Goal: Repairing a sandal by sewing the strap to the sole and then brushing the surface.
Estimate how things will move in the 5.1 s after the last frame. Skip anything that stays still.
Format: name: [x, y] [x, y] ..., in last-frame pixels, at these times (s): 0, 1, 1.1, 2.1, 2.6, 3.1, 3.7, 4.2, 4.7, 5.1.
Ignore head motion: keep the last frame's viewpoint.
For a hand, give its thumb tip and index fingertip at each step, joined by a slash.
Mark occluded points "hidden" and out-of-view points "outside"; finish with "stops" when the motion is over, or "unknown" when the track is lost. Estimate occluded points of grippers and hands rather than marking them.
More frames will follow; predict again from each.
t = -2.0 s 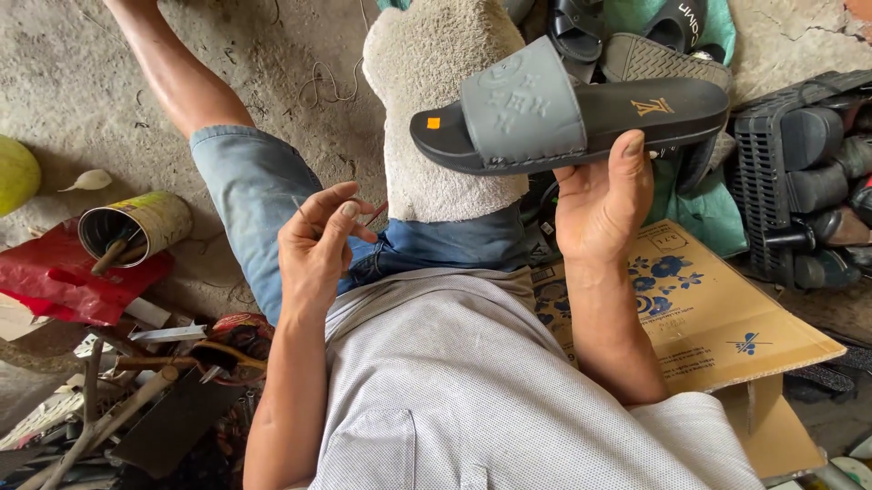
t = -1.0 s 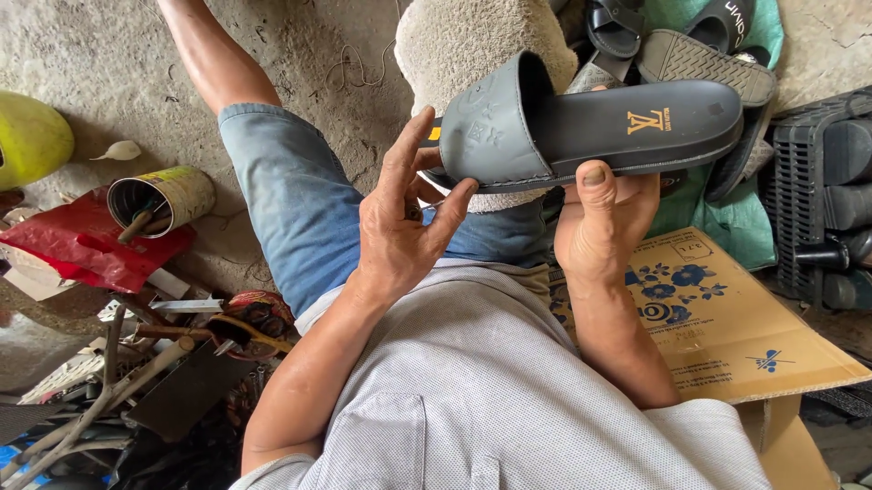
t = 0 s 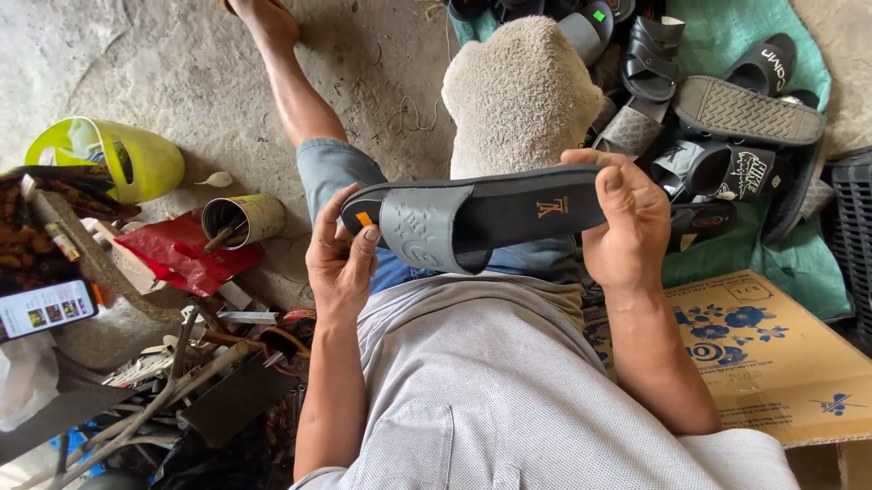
black slide sandal with grey strap and orange sticker: [470, 218] [439, 283] [464, 252] [539, 183] [536, 168] [572, 152] [565, 174] [557, 170] [641, 111] [600, 108]
sewing awl: [374, 263] [295, 267] hidden hidden [326, 161] [311, 109] [305, 157] [295, 157] [292, 157] [290, 151]
left hand: [373, 232]/[350, 192] [328, 249]/[333, 227] [322, 223]/[342, 202] [401, 164]/[411, 158] [344, 152]/[341, 148] [318, 91]/[330, 105] [308, 143]/[309, 148] [299, 143]/[302, 148] [299, 139]/[305, 145] [286, 134]/[303, 141]
right hand: [611, 174]/[575, 155] [482, 285]/[492, 265] [505, 257]/[516, 250] [577, 209]/[588, 217] [576, 169]/[579, 192] [606, 161]/[615, 191] [597, 188]/[600, 194] [590, 184]/[584, 199] [652, 155]/[638, 165] [619, 148]/[610, 165]

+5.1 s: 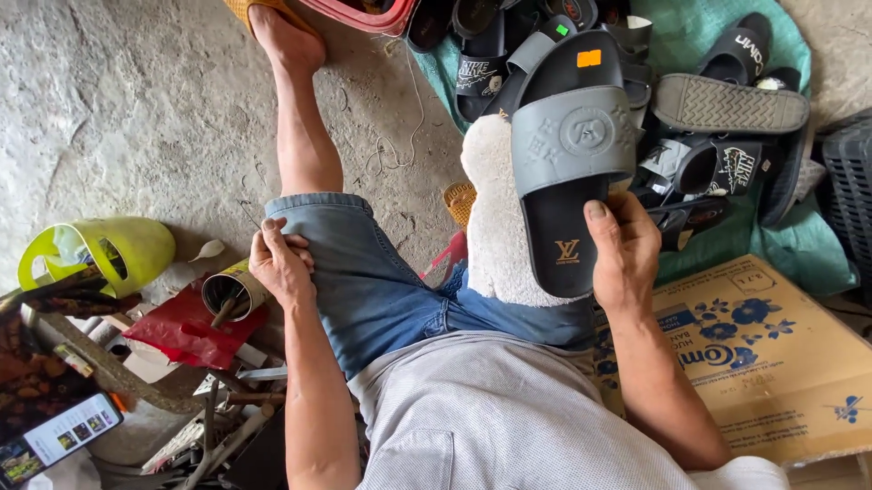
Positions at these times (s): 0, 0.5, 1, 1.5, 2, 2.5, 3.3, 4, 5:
black slide sandal with grey strap and orange sticker: [572, 163] [546, 213] [531, 221] [547, 236] [550, 222] [549, 239] [544, 303] [539, 283] [538, 281]
sewing awl: [272, 238] [276, 236] [279, 235] [282, 233] [284, 233] [337, 257] [446, 304] [443, 284] [447, 286]
left hand: [265, 224]/[284, 224] [281, 226]/[293, 228] [297, 227]/[308, 229] [287, 225]/[296, 227] [284, 225]/[296, 226] [415, 261]/[430, 247] [472, 317]/[486, 284] [472, 293]/[487, 262] [475, 296]/[486, 263]
right hand: [597, 204]/[592, 217] [573, 245]/[580, 230] [535, 257]/[582, 223] [569, 254]/[574, 241] [588, 245]/[585, 237] [563, 283]/[590, 264] [661, 305]/[677, 198] [601, 283]/[657, 200] [588, 278]/[651, 197]

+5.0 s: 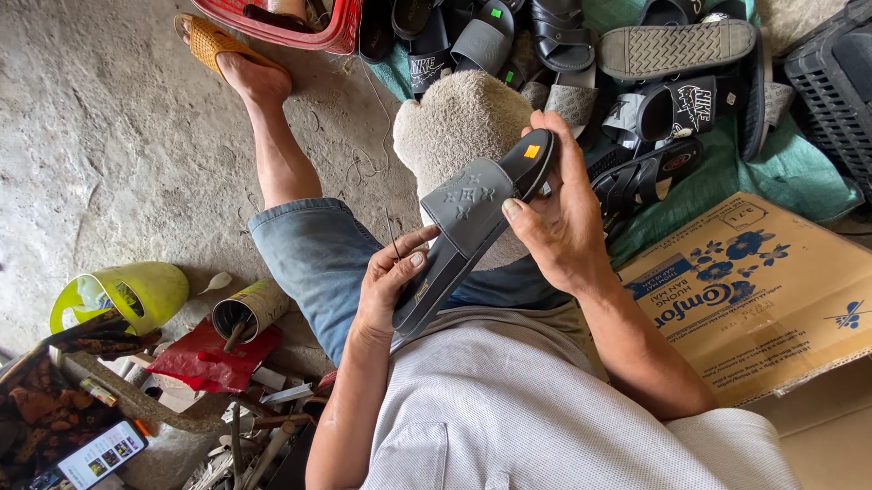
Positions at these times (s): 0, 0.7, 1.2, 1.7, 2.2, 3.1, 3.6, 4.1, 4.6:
sewing awl: [398, 253] [408, 269] [374, 263] [414, 273] [418, 279] stops
left hand: [424, 257]/[435, 228] [440, 267]/[439, 235] [402, 252]/[414, 238] [459, 261]/[402, 197] [458, 264]/[406, 206] [456, 264]/[416, 211] stops
right hand: [508, 210]/[548, 121] [510, 217]/[548, 121] [502, 217]/[515, 113] [499, 198]/[500, 116] [486, 209]/[496, 119] [487, 219]/[501, 118] [496, 215]/[500, 116] [490, 217]/[505, 119] [486, 216]/[497, 124]

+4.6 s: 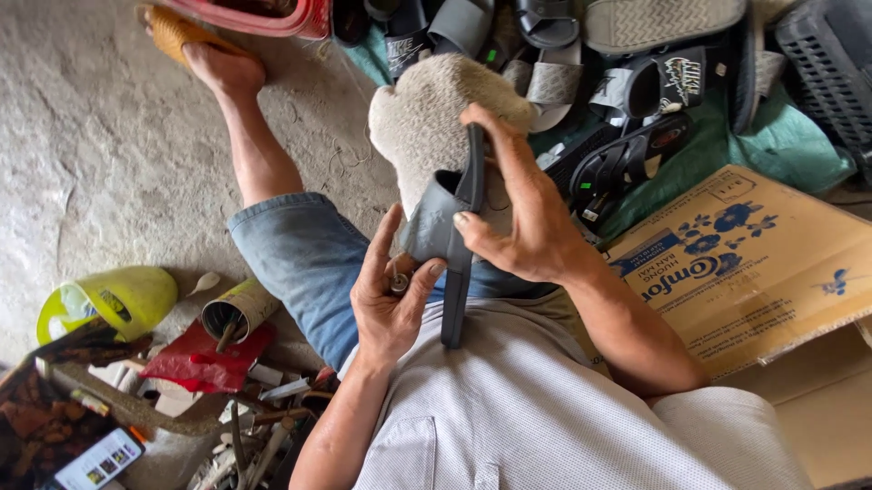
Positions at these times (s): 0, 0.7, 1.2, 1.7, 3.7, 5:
black slide sandal with grey strap and orange sticker: [450, 231] [441, 254] [501, 198] [436, 223] hidden outside
sewing awl: [398, 282] [371, 277] [403, 303] hidden [240, 317] hidden
left hand: [437, 265]/[393, 208] [383, 280]/[382, 238] [419, 323]/[426, 272] [345, 299]/[344, 264] [241, 322]/[237, 319] [249, 215]/[209, 213]
right hand: [463, 214]/[468, 117] [456, 249]/[458, 142] [498, 185]/[478, 115] [480, 164]/[482, 161] unknown

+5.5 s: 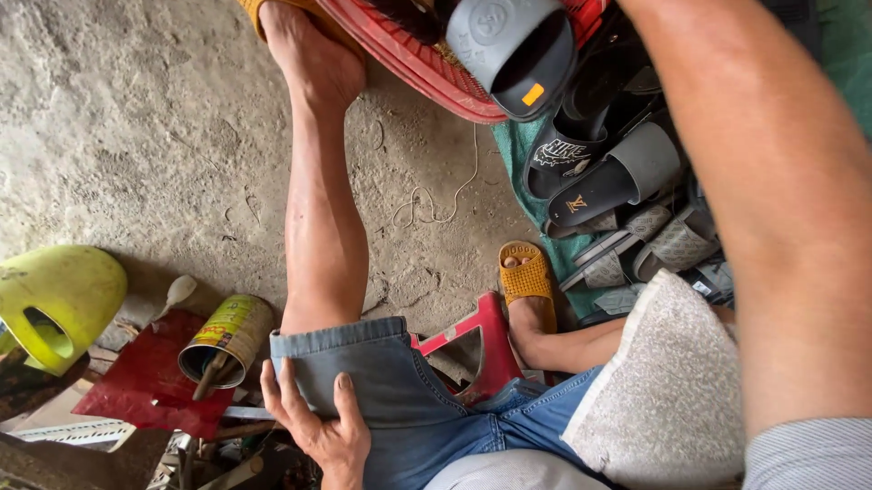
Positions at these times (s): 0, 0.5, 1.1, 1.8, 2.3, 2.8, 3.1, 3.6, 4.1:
left hand: [341, 376]/[282, 363] [364, 435]/[295, 430] outside outside outside outside outside outside outside

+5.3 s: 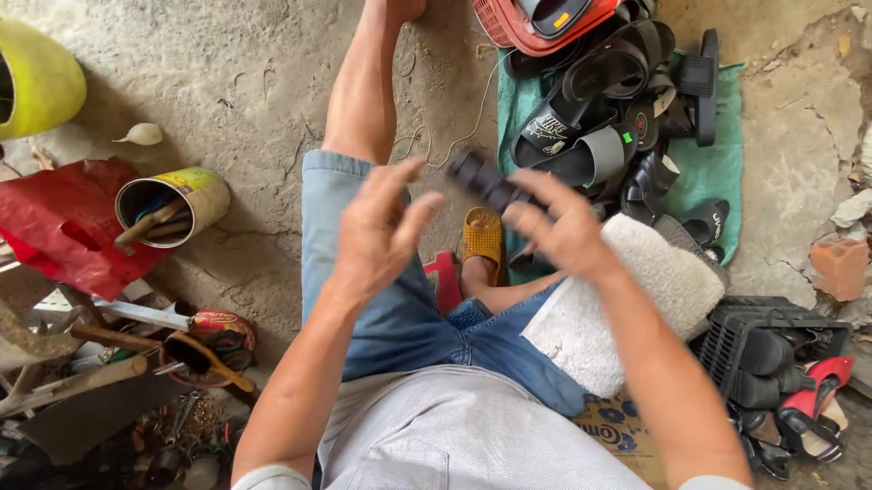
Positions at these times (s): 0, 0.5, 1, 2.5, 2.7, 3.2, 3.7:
wooden shoe brush: [208, 361] [208, 361] [210, 320] [418, 184] [405, 178] [368, 168] [397, 173]
black cross-strap sandal with green sticker: [606, 317] [606, 317] [606, 317] [606, 317] [604, 306] [673, 309] [820, 349]
left hand: [440, 201]/[426, 162] [243, 281]/[240, 276] [236, 322]/[209, 335] [410, 228]/[396, 204] [404, 221]/[382, 195] [381, 209]/[352, 192] [406, 215]/[387, 196]

